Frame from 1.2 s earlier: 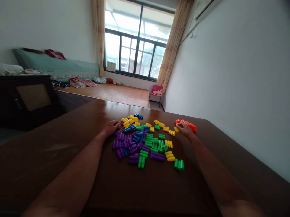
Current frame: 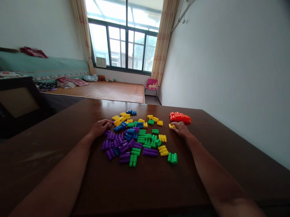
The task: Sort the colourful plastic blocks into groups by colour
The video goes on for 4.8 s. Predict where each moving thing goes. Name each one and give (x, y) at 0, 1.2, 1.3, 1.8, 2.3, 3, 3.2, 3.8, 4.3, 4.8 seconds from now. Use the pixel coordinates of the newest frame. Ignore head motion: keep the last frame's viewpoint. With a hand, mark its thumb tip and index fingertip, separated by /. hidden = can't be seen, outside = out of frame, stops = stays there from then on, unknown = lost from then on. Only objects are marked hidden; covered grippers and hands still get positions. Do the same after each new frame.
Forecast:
yellow plastic block: (155, 119) (155, 119) (155, 119) (156, 119) (175, 120) (175, 123) (175, 123) (175, 123) hidden hidden
yellow plastic block: (150, 116) (150, 116) (150, 116) (150, 116) (150, 116) (150, 116) (150, 118) (182, 119) (181, 122) (181, 125)
right hand: (172, 129)/(171, 125) (184, 125)/(188, 125) (183, 125)/(187, 126) (155, 121)/(154, 118) (174, 120)/(176, 120) (160, 119)/(158, 117) (150, 117)/(151, 115) (182, 122)/(183, 116) (175, 127)/(170, 122) (166, 140)/(164, 136)

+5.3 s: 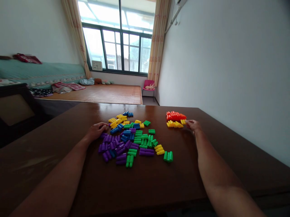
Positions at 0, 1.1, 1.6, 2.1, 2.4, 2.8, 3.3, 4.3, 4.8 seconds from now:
yellow plastic block: hidden hidden hidden hidden (139, 125) (140, 122) (176, 133) (186, 125) (185, 126)
right hand: (184, 120)/(187, 122) (131, 125)/(128, 124) unknown

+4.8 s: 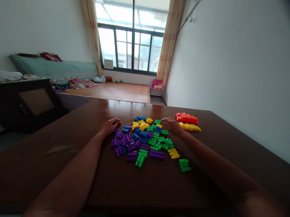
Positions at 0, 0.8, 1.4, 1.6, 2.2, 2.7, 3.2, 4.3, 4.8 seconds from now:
yellow plastic block: (149, 121) (189, 116) (198, 126) (198, 125) (199, 127) (199, 127) hidden hidden hidden
yellow plastic block: hidden (143, 127) (143, 127) (143, 127) (143, 127) (143, 127) (179, 128) (182, 131) (182, 131)
right hand: (164, 124)/(161, 122) (187, 118)/(187, 113) (200, 129)/(199, 121) (198, 129)/(197, 121) (203, 122)/(203, 117) (145, 128)/(140, 127) (177, 126)/(181, 126) (158, 127)/(157, 126) (139, 126)/(141, 121)

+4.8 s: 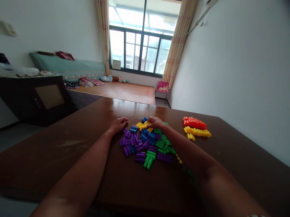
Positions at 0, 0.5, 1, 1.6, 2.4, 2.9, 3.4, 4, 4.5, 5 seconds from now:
yellow plastic block: (147, 124) (198, 132) (196, 139) stops
yellow plastic block: hidden (138, 124) (138, 124) (138, 124) (138, 126) (171, 121) (203, 139) (202, 138) (201, 138) (203, 139)
right hand: (146, 127)/(148, 122) (200, 136)/(198, 132) (198, 142)/(199, 140) (196, 141)/(192, 139) (138, 126)/(138, 121) (172, 120)/(171, 117) (204, 137)/(209, 140) (192, 136)/(189, 133) (201, 141)/(205, 140) (156, 128)/(151, 126)

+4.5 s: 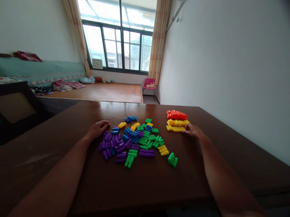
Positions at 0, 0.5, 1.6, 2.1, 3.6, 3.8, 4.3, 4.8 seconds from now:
yellow plastic block: (122, 125) (122, 125) (163, 107) (164, 103) hidden hidden hidden hidden
right hand: (183, 132)/(187, 131) (137, 126)/(133, 126) (166, 109)/(164, 108) (169, 105)/(167, 102) (143, 131)/(141, 122) (172, 160)/(169, 148) (142, 135)/(138, 131) (132, 140)/(131, 134)

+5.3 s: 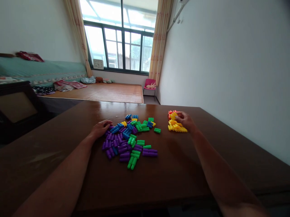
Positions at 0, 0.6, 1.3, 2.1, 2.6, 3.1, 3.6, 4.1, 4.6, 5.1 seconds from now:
yellow plastic block: (174, 116) (185, 124) hidden hidden hidden hidden hidden hidden hidden hidden
yellow plastic block: (134, 120) (134, 120) (134, 120) (190, 122) (188, 124) hidden hidden hidden hidden hidden
yellow plastic block: (154, 124) (154, 124) (154, 124) (154, 124) (154, 124) (153, 123) (170, 115) (189, 128) stops
right hand: (175, 117)/(175, 115) (185, 125)/(188, 127) (134, 121)/(134, 121) (191, 123)/(193, 124) (189, 123)/(190, 125) (154, 125)/(154, 123) (171, 118)/(171, 116) (188, 127)/(190, 129) (192, 124)/(192, 126) (131, 126)/(127, 125)

